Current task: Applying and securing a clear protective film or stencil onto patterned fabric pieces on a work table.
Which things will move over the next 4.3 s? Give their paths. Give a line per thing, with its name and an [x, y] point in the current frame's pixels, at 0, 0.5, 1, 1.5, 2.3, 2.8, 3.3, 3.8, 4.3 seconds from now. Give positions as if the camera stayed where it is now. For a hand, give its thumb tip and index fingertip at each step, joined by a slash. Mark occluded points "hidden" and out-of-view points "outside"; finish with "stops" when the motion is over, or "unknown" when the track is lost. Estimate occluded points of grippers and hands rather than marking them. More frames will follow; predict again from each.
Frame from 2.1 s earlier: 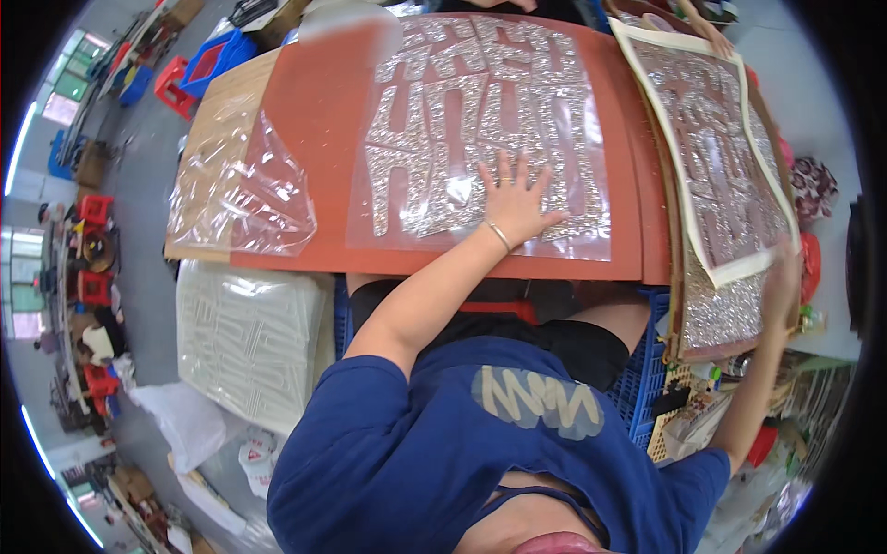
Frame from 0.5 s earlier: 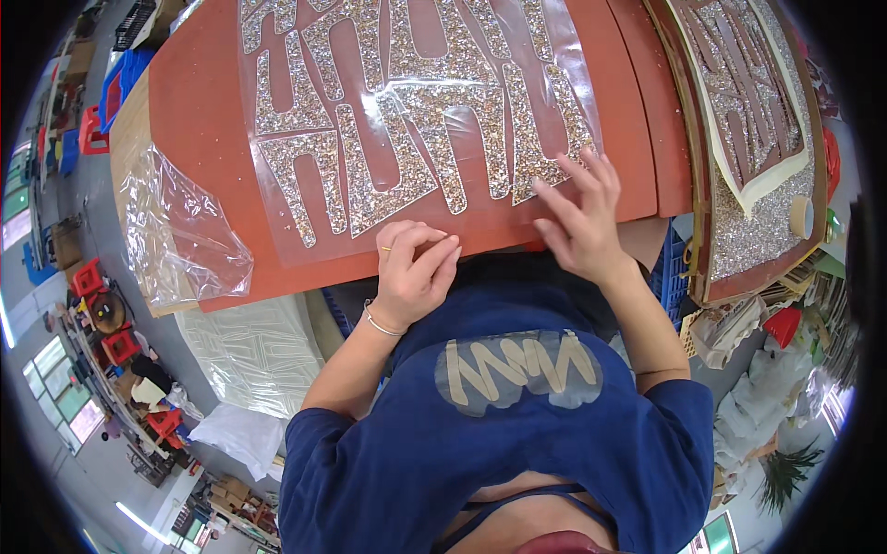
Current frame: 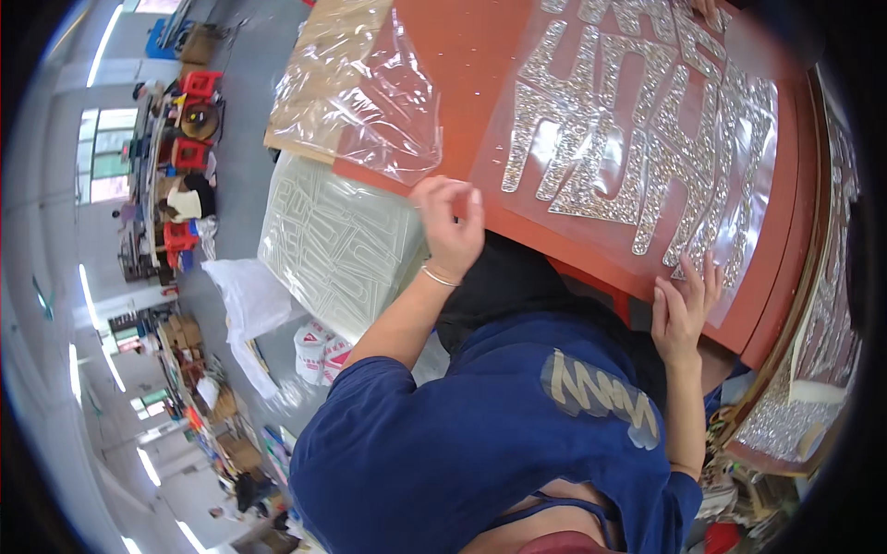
clear plastic film: [360, 100] [353, 99] [348, 94] [345, 105] [398, 43] outside [785, 78] [817, 165] [818, 206]
left hand: [477, 198]/[464, 188] [379, 94]/[321, 102] [348, 111]/[319, 108] [331, 129]/[330, 129] [329, 53]/[334, 58] unknown
right hand: [658, 288]/[661, 279] [488, 202]/[487, 189] [436, 125]/[452, 129] [426, 138]/[434, 136] [565, 45]/[562, 41] unknown

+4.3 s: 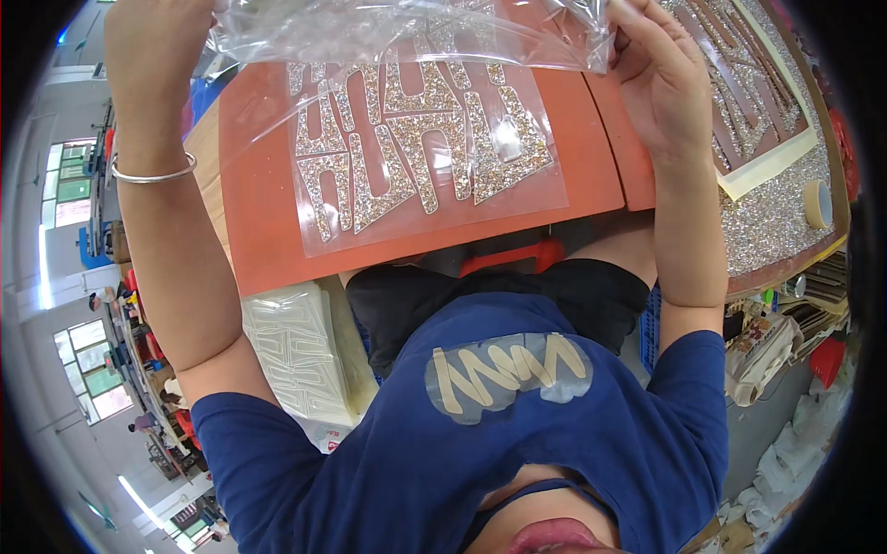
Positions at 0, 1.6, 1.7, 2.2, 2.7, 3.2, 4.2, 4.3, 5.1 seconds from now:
clear plastic film: [402, 42] [458, 46] [453, 50] [399, 51] [329, 29] [290, 39] [316, 70] [325, 64] [429, 74]
left hand: outside outside outside [316, 10]/[307, 15] [333, 30]/[323, 40] [301, 55]/[294, 66] [336, 56]/[325, 58] [347, 48]/[335, 50] [392, 35]/[377, 36]
right hand: outside [582, 35]/[573, 34] [583, 39]/[575, 38] [572, 42]/[566, 42] [555, 66]/[560, 71] [535, 71]/[541, 76] [499, 192]/[483, 188] [499, 196]/[483, 190] [483, 224]/[465, 214]

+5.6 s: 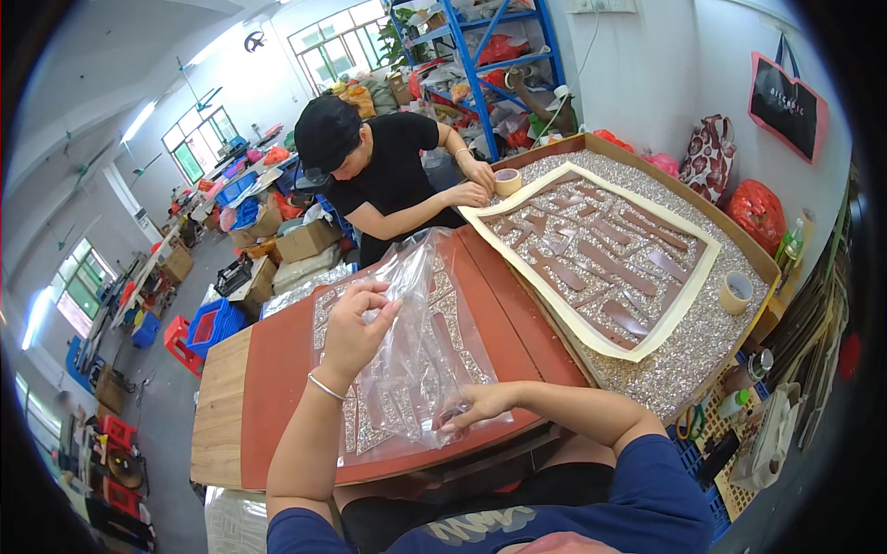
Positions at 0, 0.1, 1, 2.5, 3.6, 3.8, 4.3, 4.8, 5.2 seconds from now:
clear plastic film: [405, 332] [406, 331] [369, 327] [356, 368] [352, 371] stops
left hand: [397, 307]/[388, 307] [398, 306]/[388, 305] [332, 310]/[328, 310] [319, 356]/[315, 356] [317, 361]/[311, 361] stops
right hand: [445, 430]/[437, 430] [445, 430]/[438, 430] [431, 413]/[429, 419] [434, 436]/[434, 441] stops

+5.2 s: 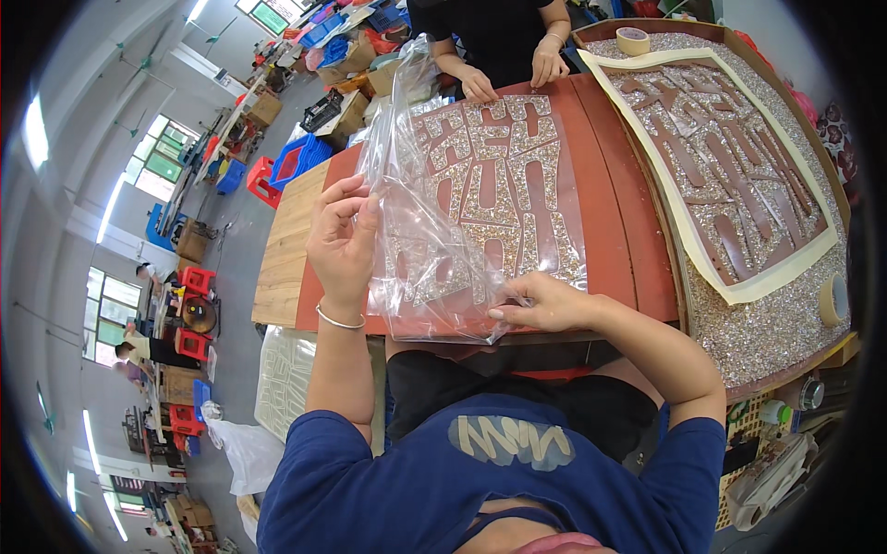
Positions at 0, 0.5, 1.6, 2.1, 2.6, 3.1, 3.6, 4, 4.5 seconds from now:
clear plastic film: [413, 219] [413, 217] [381, 180] [396, 174] [419, 185] [389, 211] [406, 177] [406, 187] [411, 199]
left hand: [374, 204]/[371, 202] [376, 205]/[371, 202] [361, 203]/[361, 203] [363, 195]/[363, 196] [396, 194]/[389, 191] [394, 206]/[385, 207] [381, 201]/[376, 197] [374, 195]/[373, 198] [368, 189]/[371, 186]
right hand: [494, 316]/[498, 317] [490, 316]/[500, 318] [478, 315]/[486, 318] [476, 315]/[481, 318] [498, 315]/[510, 316] [499, 317]/[502, 326] [484, 319]/[489, 319] [475, 318]/[479, 323] [473, 313]/[476, 315]

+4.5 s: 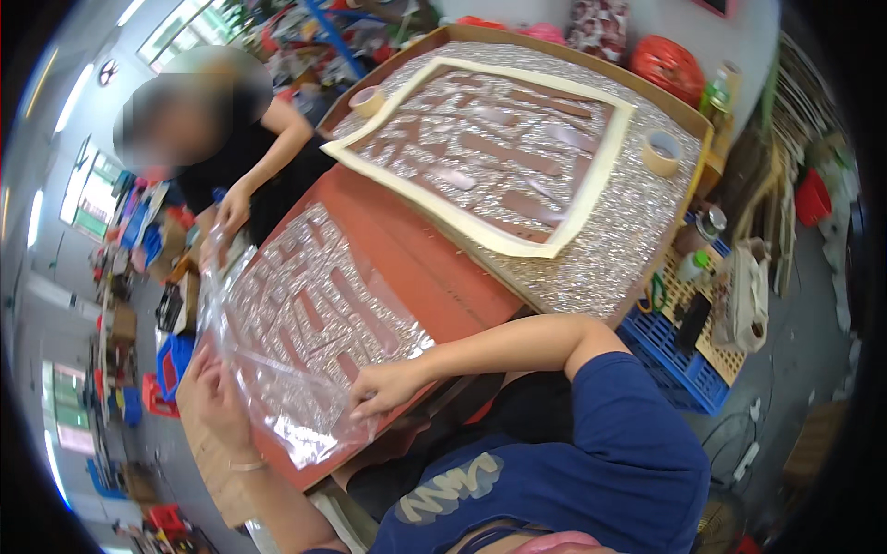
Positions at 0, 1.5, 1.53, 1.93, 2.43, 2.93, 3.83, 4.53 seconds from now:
clear plastic film: [256, 360] [265, 302] [266, 303] [288, 320] [308, 305] [316, 286] [309, 289] [319, 340]
left hand: [223, 369]/[224, 365] [243, 307]/[238, 310] [242, 312]/[238, 316] [270, 355]/[269, 360] [290, 340]/[301, 339] [291, 286]/[289, 285] [275, 320]/[274, 323] [292, 420]/[295, 420]
right hand: [358, 417]/[365, 416] [391, 368]/[396, 374] [394, 368]/[398, 374] [416, 361]/[420, 372] [422, 355]/[418, 359] [419, 345]/[411, 338] [431, 332]/[424, 324] [500, 358]/[491, 351]

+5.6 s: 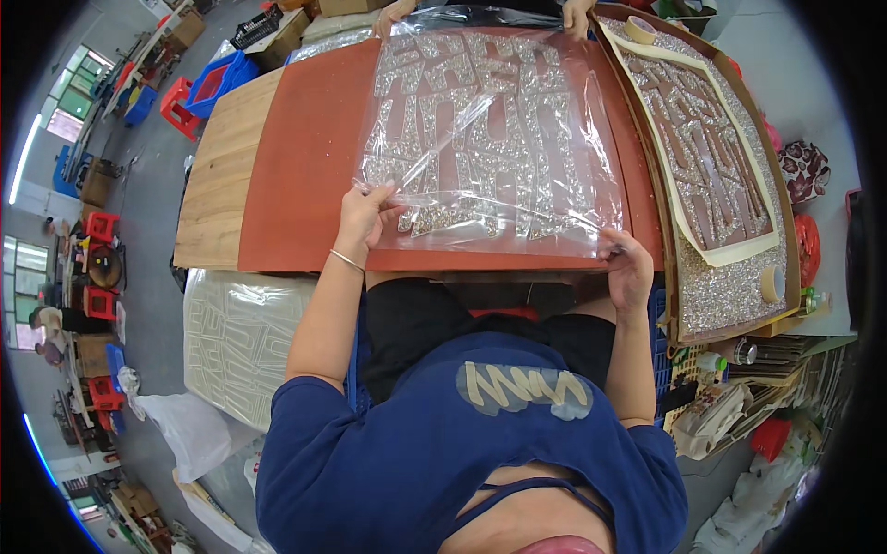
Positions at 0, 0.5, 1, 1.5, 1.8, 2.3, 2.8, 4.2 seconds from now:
clear plastic film: [488, 136] [486, 151] [489, 150] [477, 157] [488, 159] [489, 157] [478, 160] [475, 162]
left hand: [391, 183]/[385, 186] [390, 224]/[387, 227] [382, 217]/[384, 215] [372, 223]/[368, 223] [360, 241]/[366, 235] [359, 227]/[356, 229] [357, 233]/[357, 237] [358, 243]/[361, 248]
right hand: [627, 241]/[609, 233] [607, 261]/[602, 256] [611, 253]/[609, 260] [610, 255]/[603, 254] [613, 256]/[605, 255] [609, 240]/[597, 243] [610, 239]/[600, 237] [602, 254]/[616, 239]

